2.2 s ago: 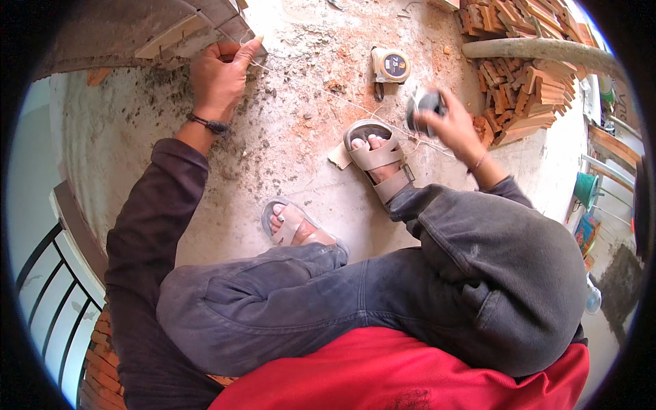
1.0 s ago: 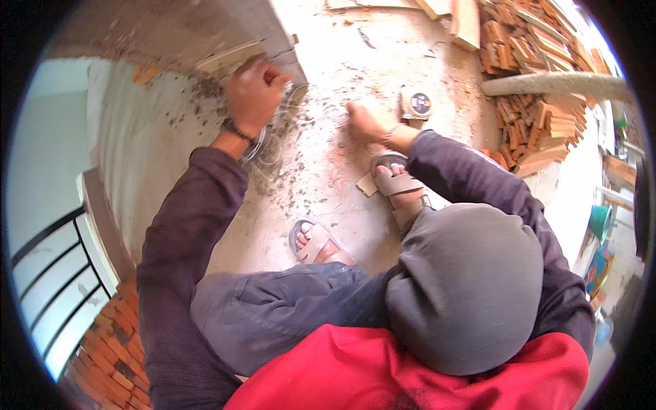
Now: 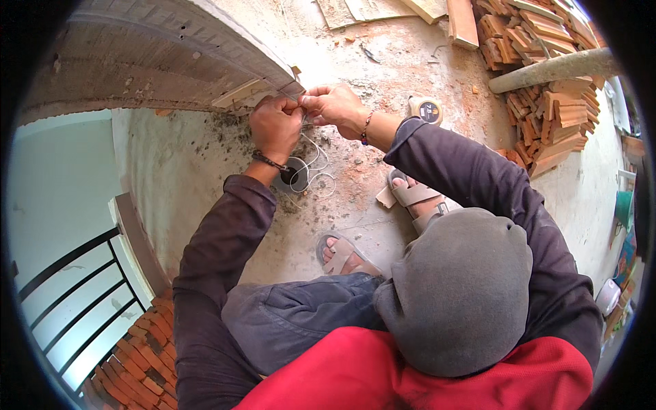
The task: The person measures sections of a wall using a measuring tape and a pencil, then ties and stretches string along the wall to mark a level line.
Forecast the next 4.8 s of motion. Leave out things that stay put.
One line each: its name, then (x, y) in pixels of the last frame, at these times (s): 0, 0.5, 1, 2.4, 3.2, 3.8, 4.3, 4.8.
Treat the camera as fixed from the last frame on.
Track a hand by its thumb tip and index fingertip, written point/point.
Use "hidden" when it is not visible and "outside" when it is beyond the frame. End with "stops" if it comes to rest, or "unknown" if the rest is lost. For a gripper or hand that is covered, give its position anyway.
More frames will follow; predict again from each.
tape measure: (426, 112) (426, 112) (426, 112) (414, 139) (470, 159) (484, 67) (427, 89) (406, 130)
left hand: (300, 103)/(295, 105) (308, 109)/(300, 109) (312, 114)/(295, 100) (403, 141)/(395, 117) (386, 126)/(365, 133) (236, 207)/(231, 207) (348, 84)/(346, 90) (312, 88)/(311, 93)
right hand: (300, 99)/(300, 105) (303, 98)/(298, 106) (307, 94)/(309, 100) (413, 118)/(401, 122) (455, 177)/(449, 148) (467, 67)/(470, 67) (414, 41)/(412, 55) (392, 83)/(390, 90)

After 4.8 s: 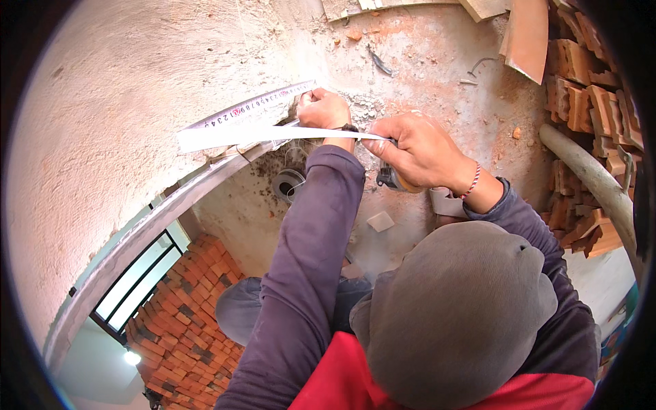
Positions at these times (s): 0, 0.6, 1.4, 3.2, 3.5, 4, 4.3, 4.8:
tape measure: (402, 174) (399, 177) (434, 136) hidden hidden hidden hidden hidden
white string: (291, 156) (291, 156) (291, 156) (291, 110) (293, 115) (300, 134) (300, 146) (300, 147)
left hand: (313, 91)/(316, 92) (312, 95)/(313, 98) (335, 105)/(331, 108) (293, 156)/(281, 150) (296, 147)/(287, 147) (291, 145)/(283, 146) (293, 155)/(293, 155) (300, 162)/(315, 167)
right hand: (373, 146)/(377, 145) (371, 144)/(377, 148) (414, 98)/(410, 99) (267, 75)/(281, 78) (273, 79)/(287, 80) (279, 110)/(291, 109) stops

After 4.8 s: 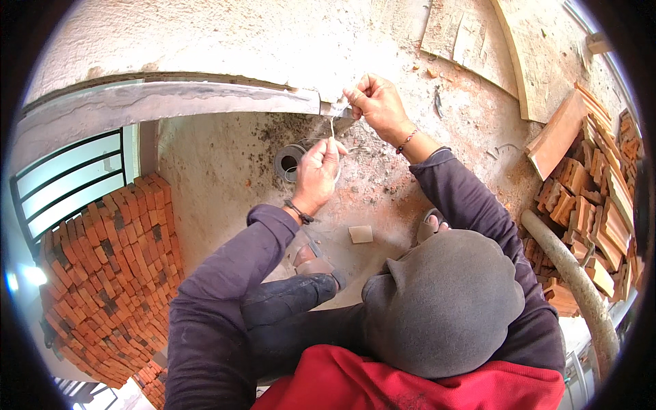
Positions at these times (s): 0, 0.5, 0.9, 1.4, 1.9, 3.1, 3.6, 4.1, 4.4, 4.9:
white string: (333, 131) (346, 158) (340, 141) (347, 192) (343, 200) (334, 231) (341, 187) (350, 119) (346, 121) (343, 124)
left hand: (335, 143)/(342, 155) (353, 187)/(360, 209) (342, 181)/(358, 198) (343, 133)/(347, 136) (331, 129)/(341, 138) (297, 260)/(307, 257) (351, 133)/(363, 145) (346, 140)/(350, 145) (340, 139)/(344, 149) (335, 137)/(337, 151)
right hand: (344, 91)/(355, 97) (348, 112)/(345, 120) (344, 162)/(343, 167) (356, 226)/(354, 225) (381, 265)/(374, 268) (355, 217)/(357, 214) (332, 234)/(332, 229) (367, 119)/(368, 119) (358, 91)/(358, 92) (354, 92)/(353, 97)

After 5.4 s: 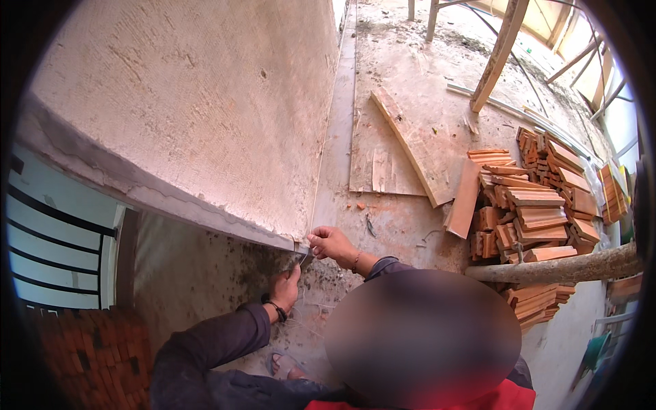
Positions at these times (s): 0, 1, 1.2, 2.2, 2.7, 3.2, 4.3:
white string: (304, 257) (304, 258) (303, 259) (301, 259) (296, 301) (297, 302) (311, 309)
left hand: (298, 265)/(298, 276) (298, 263)/(294, 277) (298, 265)/(295, 278) (295, 264)/(294, 279) (283, 243)/(279, 245) (284, 240)/(282, 244) (291, 243)/(291, 244)
right hand: (309, 236)/(309, 239) (348, 257)/(343, 242) (317, 241)/(312, 235) (343, 247)/(341, 239) (307, 231)/(306, 229) (315, 227)/(310, 224) (318, 228)/(311, 229)

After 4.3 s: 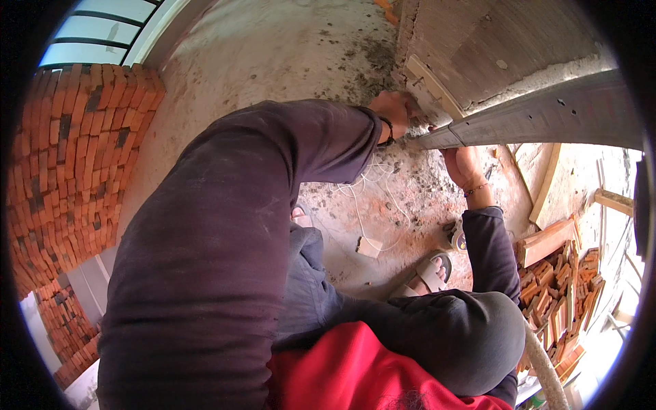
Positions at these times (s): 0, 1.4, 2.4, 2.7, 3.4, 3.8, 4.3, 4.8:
white string: (369, 190) (375, 209) (377, 202) (378, 201) (373, 193) (405, 202) (417, 220) (395, 171)
left hand: (409, 115)/(406, 114) (412, 130)/(406, 125) (436, 125)/(447, 129) (436, 122)/(446, 126) (424, 123)/(424, 127) (429, 166)/(426, 159) (451, 136)/(445, 134) (462, 135)/(459, 134)
right hand: (452, 131)/(443, 123) (435, 127)/(429, 120) (433, 126)/(432, 124) (434, 128)/(431, 125) (448, 123)/(440, 114) (448, 129)/(445, 118) (444, 133)/(440, 128) (437, 128)/(433, 128)

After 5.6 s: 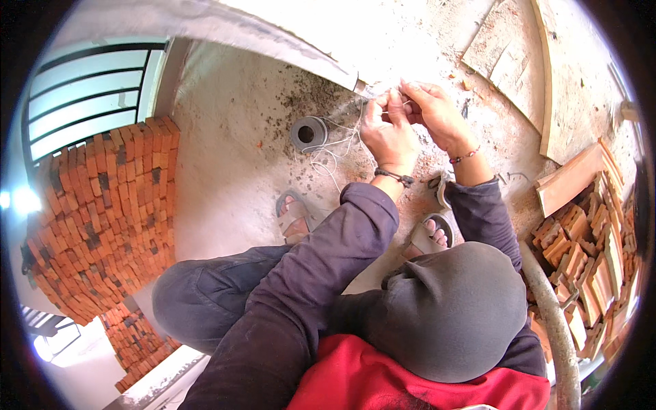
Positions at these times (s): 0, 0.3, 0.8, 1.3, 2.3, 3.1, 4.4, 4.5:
white string: (348, 133) (341, 132) (334, 136) (355, 142) (353, 145) (403, 124) (352, 132) (352, 132)
left hand: (395, 92)/(399, 99) (407, 98)/(405, 103) (384, 107)/(376, 102) (345, 64)/(354, 69) (355, 111)/(349, 99) (402, 105)/(403, 108) (362, 85)/(363, 84) (363, 86)/(364, 85)
right hand: (404, 86)/(394, 95) (397, 79)/(394, 89) (391, 81)/(400, 88) (412, 79)/(420, 76) (425, 92)/(432, 96) (409, 132)/(415, 138) (391, 53)/(395, 52) (393, 53)/(395, 52)

